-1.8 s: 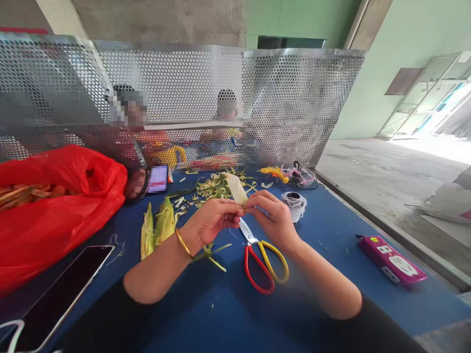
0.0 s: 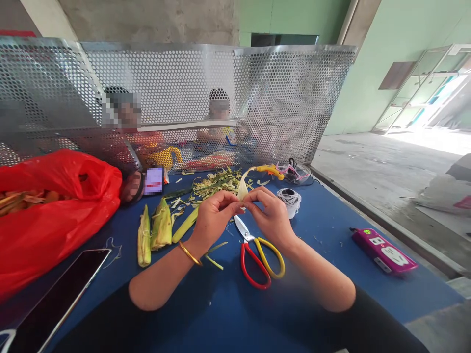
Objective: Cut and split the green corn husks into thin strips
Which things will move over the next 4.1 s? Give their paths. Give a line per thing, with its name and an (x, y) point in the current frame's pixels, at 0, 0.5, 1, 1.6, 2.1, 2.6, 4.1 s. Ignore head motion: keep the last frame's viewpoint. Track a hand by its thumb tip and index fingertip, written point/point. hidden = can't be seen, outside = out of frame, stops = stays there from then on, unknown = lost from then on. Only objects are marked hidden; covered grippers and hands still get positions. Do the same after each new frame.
pale corn husk piece: (243, 186) (238, 186) (238, 191) (233, 188) (230, 187) (233, 186) (234, 187)
left hand: (249, 202)/(239, 204) (245, 198)/(231, 193) (249, 202)/(241, 203) (245, 203)/(239, 202) (241, 203)/(236, 204) stops
right hand: (245, 201)/(245, 207) (244, 202)/(248, 206) (244, 204)/(250, 199) (242, 203)/(248, 198) (243, 202)/(239, 207) stops

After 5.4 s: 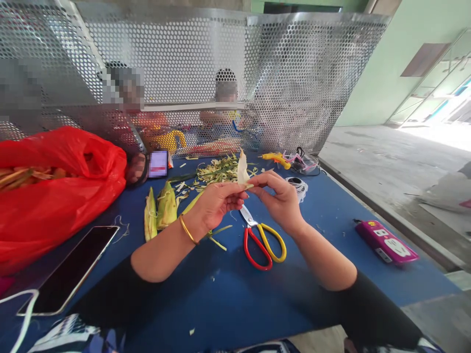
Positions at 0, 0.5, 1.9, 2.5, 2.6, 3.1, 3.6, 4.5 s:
pale corn husk piece: (243, 172) (243, 171) (244, 173) (245, 178) (246, 179) (249, 181) (247, 178) (248, 182)
right hand: (251, 186)/(247, 188) (250, 186)/(245, 191) (250, 187)/(250, 186) (252, 186)/(253, 192) (253, 186)/(254, 190) (249, 186)/(253, 188) (250, 184)/(256, 186) (253, 185)/(254, 189)

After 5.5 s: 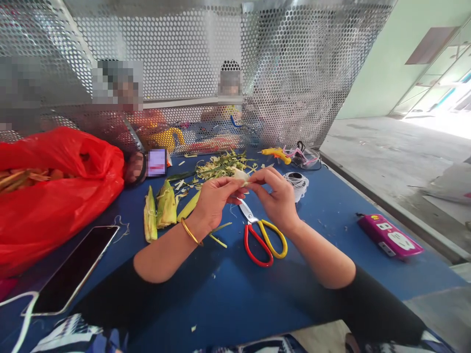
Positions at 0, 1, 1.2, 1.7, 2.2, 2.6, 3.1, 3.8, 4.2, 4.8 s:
pale corn husk piece: (241, 176) (245, 184) (245, 186) (242, 183) (243, 183) (248, 190) (241, 180) (239, 177) (240, 178) (244, 185)
left hand: (249, 181)/(244, 186) (254, 190)/(247, 193) (254, 193)/(246, 195) (251, 188)/(244, 192) (252, 190)/(244, 193) (253, 196)/(246, 198) (248, 185)/(243, 188) (246, 182)/(241, 188) (247, 184)/(244, 187) (249, 181)/(244, 188)
right hand: (249, 183)/(250, 188) (247, 181)/(254, 188) (252, 182)/(257, 190) (256, 174)/(257, 179) (253, 182)/(258, 190) (261, 175)/(262, 188) (244, 183)/(249, 185) (245, 186)/(242, 188) (246, 185)/(246, 192) (247, 184)/(250, 187)

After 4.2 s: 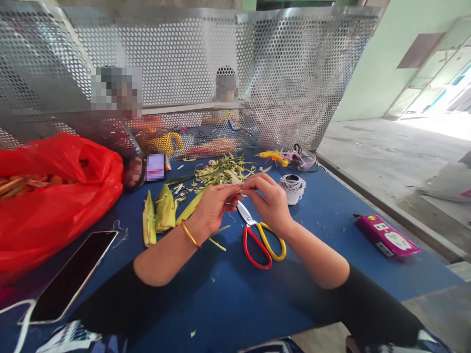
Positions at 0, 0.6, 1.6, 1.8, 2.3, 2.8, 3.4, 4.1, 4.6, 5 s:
pale corn husk piece: (237, 181) (240, 188) (244, 185) (241, 187) (241, 185) (240, 187) (216, 209) (190, 211) (194, 214) (204, 219)
red and yellow scissors: (258, 233) (258, 233) (258, 233) (258, 233) (258, 233) (258, 233) (258, 233) (258, 225) (238, 244) (243, 248)
left hand: (243, 187)/(241, 190) (245, 184)/(240, 191) (245, 185)/(244, 188) (243, 186)/(240, 190) (246, 185)/(241, 188) (247, 188)/(243, 189) (222, 211)/(216, 217) (196, 213)/(192, 216) (198, 213)/(193, 216) (208, 221)/(202, 224)
right hand: (243, 188)/(242, 195) (244, 187)/(246, 190) (243, 187)/(245, 185) (240, 190)/(245, 193) (237, 187)/(244, 193) (239, 189)/(242, 190) (243, 198)/(246, 204) (249, 237)/(249, 217) (229, 263)/(233, 234) (233, 266)/(233, 237)

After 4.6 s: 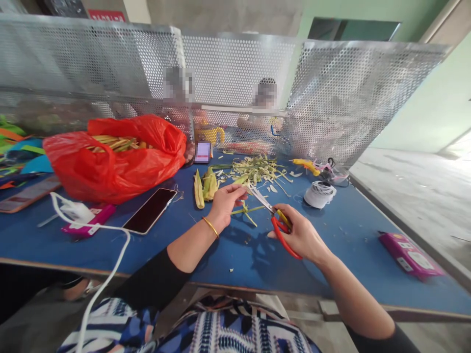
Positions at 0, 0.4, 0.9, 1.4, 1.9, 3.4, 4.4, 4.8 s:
pale corn husk piece: (247, 187) (253, 193) (252, 196) (249, 191) (249, 189) hidden (252, 202) (254, 205)
red and yellow scissors: (277, 218) (280, 221) (281, 224) (278, 200) (287, 199) stops
narrow green husk strip: (249, 217) (249, 217) (249, 217) (249, 217) (249, 217) (253, 197) (256, 206) (257, 208)
thin green husk sliver: (255, 209) (255, 209) (255, 209) (255, 209) (255, 209) (263, 185) hidden hidden
left hand: (250, 188)/(245, 189) (256, 196)/(252, 196) (258, 196)/(251, 197) (250, 189)/(247, 191) (252, 189)/(248, 190) (249, 197)/(249, 195) (257, 198)/(258, 202) (259, 202)/(258, 207)
right hand: (267, 229)/(270, 212) (270, 232)/(269, 215) (271, 231)/(266, 216) (278, 201)/(280, 198) (248, 191)/(248, 192) (270, 184)/(274, 189) (258, 198)/(257, 204) (257, 204)/(259, 206)

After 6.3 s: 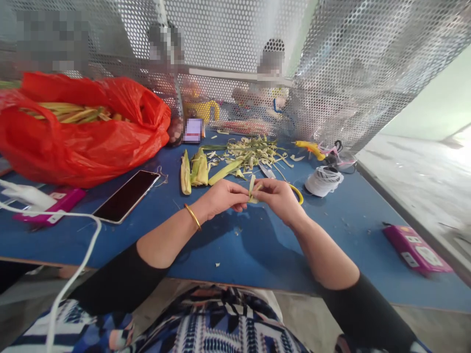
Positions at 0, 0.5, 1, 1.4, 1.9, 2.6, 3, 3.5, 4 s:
narrow green husk strip: (252, 189) (250, 190) (252, 185) (253, 189) (252, 192) (249, 197) stops
left hand: (251, 200)/(254, 200) (251, 190)/(250, 192) (258, 188)/(250, 185) (257, 186)/(249, 185) (256, 188)/(250, 187) (254, 189)/(246, 189) (253, 188)/(247, 189) (254, 188)/(249, 191) (252, 188)/(249, 193)
right hand: (249, 191)/(255, 198) (253, 185)/(255, 189) (256, 183)/(256, 186) (255, 182)/(256, 186) (255, 182)/(266, 180) (255, 188)/(249, 192) stops

